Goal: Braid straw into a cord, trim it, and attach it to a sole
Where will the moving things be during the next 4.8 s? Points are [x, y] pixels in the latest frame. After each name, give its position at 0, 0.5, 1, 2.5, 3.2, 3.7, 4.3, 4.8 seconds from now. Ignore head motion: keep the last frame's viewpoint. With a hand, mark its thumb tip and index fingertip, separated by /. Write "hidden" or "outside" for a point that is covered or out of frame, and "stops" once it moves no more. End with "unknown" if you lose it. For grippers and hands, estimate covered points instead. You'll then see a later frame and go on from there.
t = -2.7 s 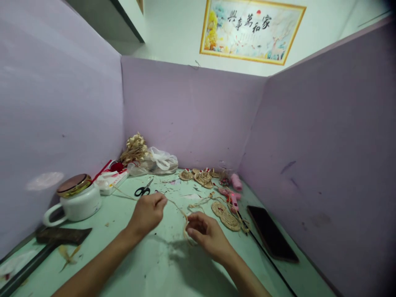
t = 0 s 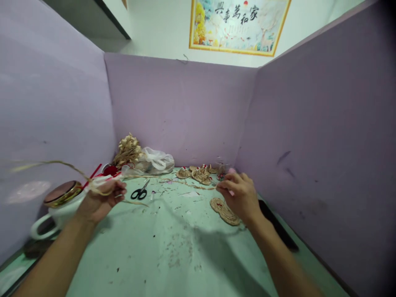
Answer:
braided straw cord: [179, 181] [163, 196] [162, 211] [175, 212] [179, 210] [175, 218] [187, 226] [183, 229]
left hand: [116, 187]/[120, 187] [171, 216]/[171, 218] [167, 202]/[165, 209] [181, 206]/[180, 212] [186, 213]/[185, 220] [179, 211]/[177, 218] [189, 216]/[186, 227] [187, 215]/[181, 218]
right hand: [219, 183]/[217, 186] [187, 143]/[183, 140] [183, 229]/[181, 243] [192, 235]/[185, 240] [184, 249]/[183, 255] [179, 263]/[177, 266] [193, 231]/[189, 237] [183, 255]/[184, 265]

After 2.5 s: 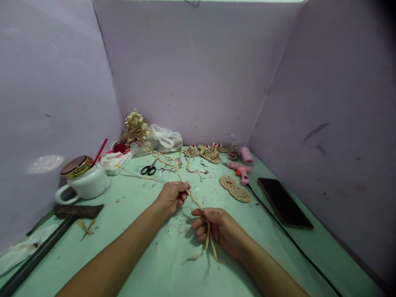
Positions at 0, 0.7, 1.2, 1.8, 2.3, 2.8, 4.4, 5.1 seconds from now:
braided straw cord: [184, 187] [188, 186] [184, 193] [196, 201] [192, 204] [201, 197] [182, 184] [199, 191]
left hand: [190, 183]/[189, 188] [195, 189]/[194, 195] [188, 187]/[186, 193] [198, 192]/[195, 201] [197, 190]/[190, 193] [208, 200]/[201, 206] [169, 94]/[173, 102] [188, 158]/[185, 163]
right hand: [201, 209]/[194, 213] [193, 222]/[193, 226] [188, 233]/[186, 234] [202, 206]/[198, 211] [193, 226]/[194, 234] [199, 212]/[198, 213] [184, 243]/[185, 253] [198, 201]/[196, 199]

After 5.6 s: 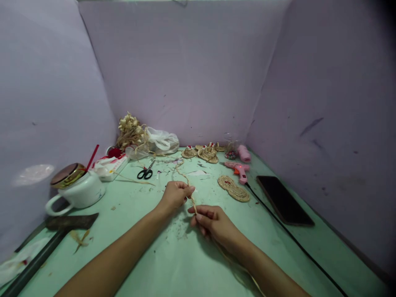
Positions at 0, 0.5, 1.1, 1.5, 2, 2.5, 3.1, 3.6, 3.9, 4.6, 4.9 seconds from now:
braided straw cord: [193, 203] [188, 204] [192, 208] [194, 208] [196, 200] [193, 196] [194, 203] [195, 206] [196, 206] [201, 195] [201, 196]
left hand: [196, 188]/[190, 194] [189, 181]/[182, 188] [192, 189]/[186, 196] [193, 189]/[188, 198] [205, 203]/[198, 209] [196, 197]/[192, 206] [195, 191]/[188, 196] [196, 193]/[190, 196] [197, 195]/[192, 197] [147, 173]/[145, 173] [143, 174]/[142, 170]
right hand: [192, 214]/[189, 213] [193, 218]/[189, 215] [192, 220]/[196, 224] [196, 217]/[198, 222] [199, 209]/[202, 217] [201, 204]/[198, 212] [197, 220]/[196, 226] [196, 215]/[193, 217] [195, 217]/[193, 220] [200, 203]/[198, 203] [199, 204]/[198, 204]

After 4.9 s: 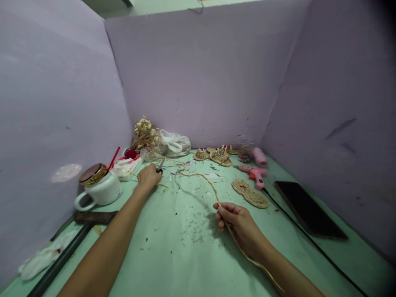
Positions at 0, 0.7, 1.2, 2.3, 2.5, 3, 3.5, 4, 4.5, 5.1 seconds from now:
braided straw cord: [217, 198] [224, 194] [217, 199] [219, 210] [217, 210] [217, 211] [216, 212] [208, 208] [199, 220] [206, 222]
black-handled scissors: [159, 169] [160, 191] [164, 188] [206, 212] [204, 211] [203, 212] [202, 213] [187, 190] [186, 194] [192, 196]
left hand: [157, 175]/[156, 171] [157, 195]/[159, 194] [161, 194]/[163, 187] [193, 220]/[206, 203] [190, 219]/[204, 202] [189, 220]/[203, 205] [187, 220]/[201, 207] [195, 198]/[188, 188] [196, 200]/[188, 191] [204, 205]/[193, 192]
right hand: [216, 207]/[215, 207] [222, 202]/[220, 202] [217, 209]/[213, 208] [218, 214]/[218, 211] [219, 218]/[216, 211] [220, 219]/[215, 214] [220, 218]/[217, 214] [218, 221]/[217, 216] [213, 257]/[212, 248] [205, 224]/[207, 229]

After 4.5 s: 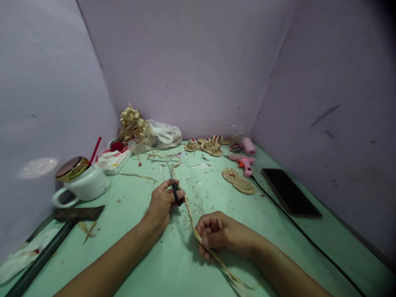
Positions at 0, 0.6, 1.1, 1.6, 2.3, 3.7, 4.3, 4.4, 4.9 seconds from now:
braided straw cord: [188, 210] [195, 211] [196, 207] [201, 200] [206, 200] [201, 199] [200, 200] [200, 199] [204, 202]
black-handled scissors: [173, 185] [180, 186] [179, 186] [183, 190] [191, 204] [191, 204] [191, 206] [191, 206] [186, 195]
left hand: [185, 190]/[178, 182] [193, 195]/[182, 183] [190, 193]/[183, 181] [190, 201]/[186, 188] [179, 213]/[194, 193] [174, 214]/[194, 197] [176, 216]/[194, 200] [175, 216]/[193, 200] [180, 208]/[190, 201]
right hand: [201, 244]/[200, 236] [194, 213]/[196, 218] [199, 210]/[192, 215] [201, 208]/[200, 209] [212, 209]/[206, 199] [210, 212]/[210, 207] [206, 214]/[208, 211] [205, 214]/[207, 211] [207, 209]/[210, 211]

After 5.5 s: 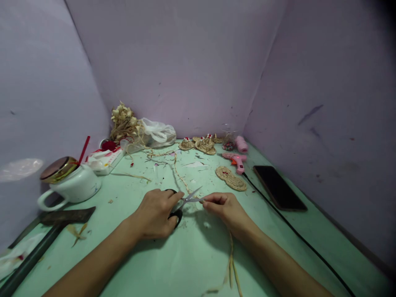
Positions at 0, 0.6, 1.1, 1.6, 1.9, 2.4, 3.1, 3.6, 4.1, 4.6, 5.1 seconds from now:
braided straw cord: [193, 196] [190, 199] [192, 198] [189, 198] [190, 198] [191, 203] [197, 200] [197, 199] [195, 202] [198, 205] [189, 210]
black-handled scissors: [183, 202] [183, 204] [183, 206] [186, 207] [185, 206] [171, 189] [184, 193] [186, 206] [187, 209] [183, 201] [170, 186]
left hand: [174, 215]/[185, 197] [169, 215]/[186, 198] [174, 215]/[183, 206] [174, 221]/[187, 200] [172, 218]/[188, 200] [182, 192]/[178, 186] [184, 208]/[187, 194] [174, 218]/[188, 199] [173, 221]/[190, 203] [176, 211]/[187, 202] [184, 192]/[175, 182]
right hand: [201, 204]/[200, 203] [204, 210]/[200, 209] [204, 209]/[201, 207] [203, 211]/[198, 208] [202, 211]/[197, 209] [196, 215]/[197, 214] [197, 207]/[198, 209] [201, 212]/[200, 209] [199, 217]/[200, 214] [199, 214]/[201, 213] [192, 221]/[191, 221]

